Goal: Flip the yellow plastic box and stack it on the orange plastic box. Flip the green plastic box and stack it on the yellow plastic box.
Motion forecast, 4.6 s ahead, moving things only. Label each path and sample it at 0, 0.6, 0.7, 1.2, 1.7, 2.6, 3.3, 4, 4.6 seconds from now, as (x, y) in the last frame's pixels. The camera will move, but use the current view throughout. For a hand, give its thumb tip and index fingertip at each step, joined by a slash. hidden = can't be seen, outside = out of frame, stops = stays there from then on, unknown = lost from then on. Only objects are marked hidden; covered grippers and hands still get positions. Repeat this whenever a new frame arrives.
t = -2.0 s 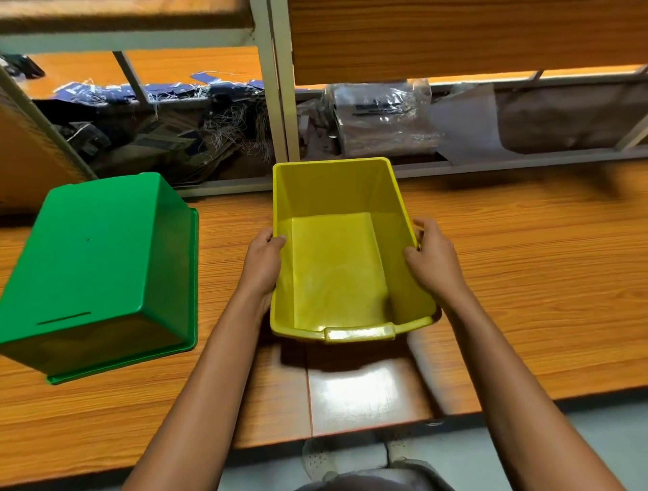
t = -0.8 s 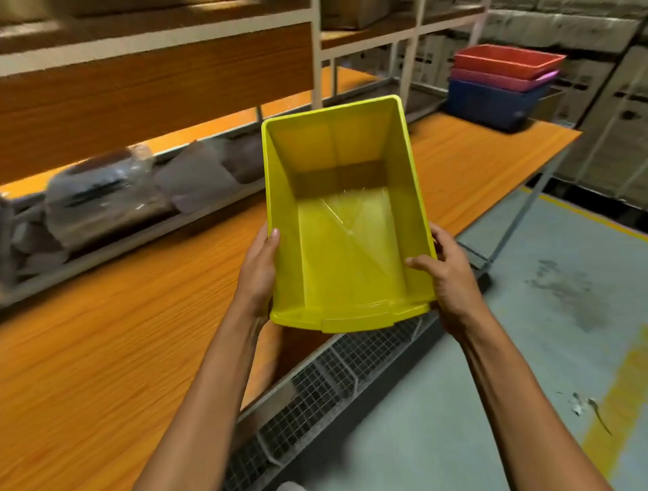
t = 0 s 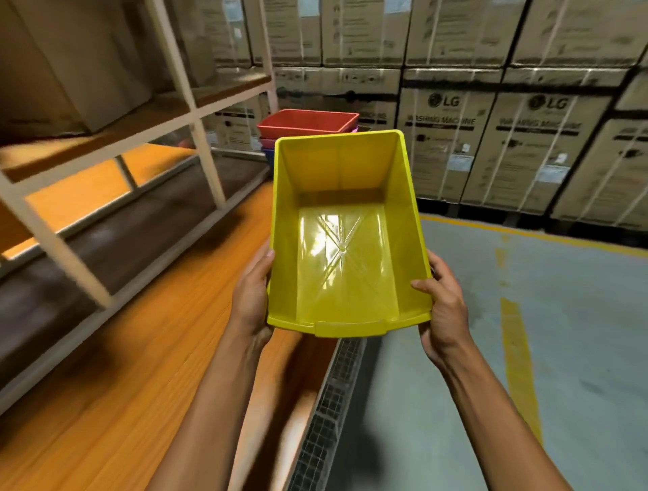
yellow plastic box: (345, 238) (402, 147) (399, 134) (363, 66) (332, 61) (341, 96) (351, 87) hidden hidden
left hand: (275, 252)/(285, 235) (356, 164)/(358, 156) (356, 152)/(357, 145) (332, 85)/(334, 72) (318, 87)/(317, 65) (324, 101)/(312, 96) (348, 104)/(331, 100) (389, 207)/(373, 211) (452, 383)/(450, 415)
right hand: (411, 285)/(409, 249) (451, 168)/(447, 148) (448, 153)/(445, 133) (402, 82)/(392, 67) (359, 70)/(349, 57) (345, 95)/(335, 89) (359, 101)/(346, 95) (385, 189)/(366, 185) (423, 331)/(394, 336)

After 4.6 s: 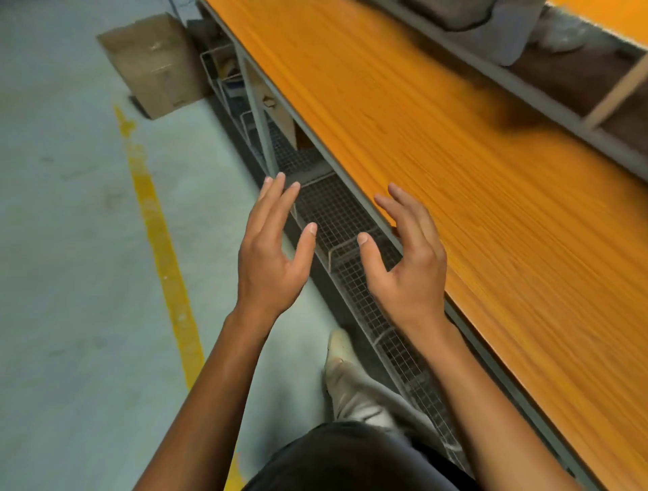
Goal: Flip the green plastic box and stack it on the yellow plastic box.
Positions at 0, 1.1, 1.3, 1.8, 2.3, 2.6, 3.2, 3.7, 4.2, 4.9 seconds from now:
left hand: (309, 222)/(295, 185) (163, 19)/(151, 1) outside outside outside outside outside outside outside outside
right hand: (364, 233)/(378, 197) (198, 8)/outside outside outside outside outside outside outside outside outside

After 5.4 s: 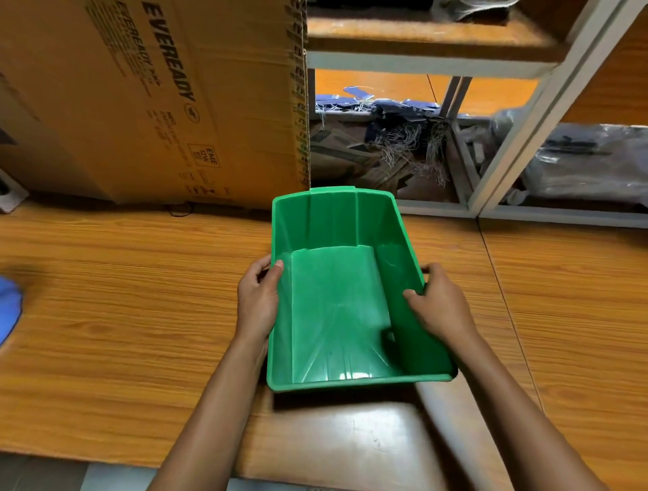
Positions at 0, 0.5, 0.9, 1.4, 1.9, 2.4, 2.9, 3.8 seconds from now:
green plastic box: (347, 296) (410, 304) outside outside outside outside hidden hidden
left hand: (280, 264)/(283, 253) (348, 284)/(356, 269) (635, 395)/outside outside outside outside unknown
right hand: (407, 291)/(420, 271) (468, 328)/(479, 312) outside unknown

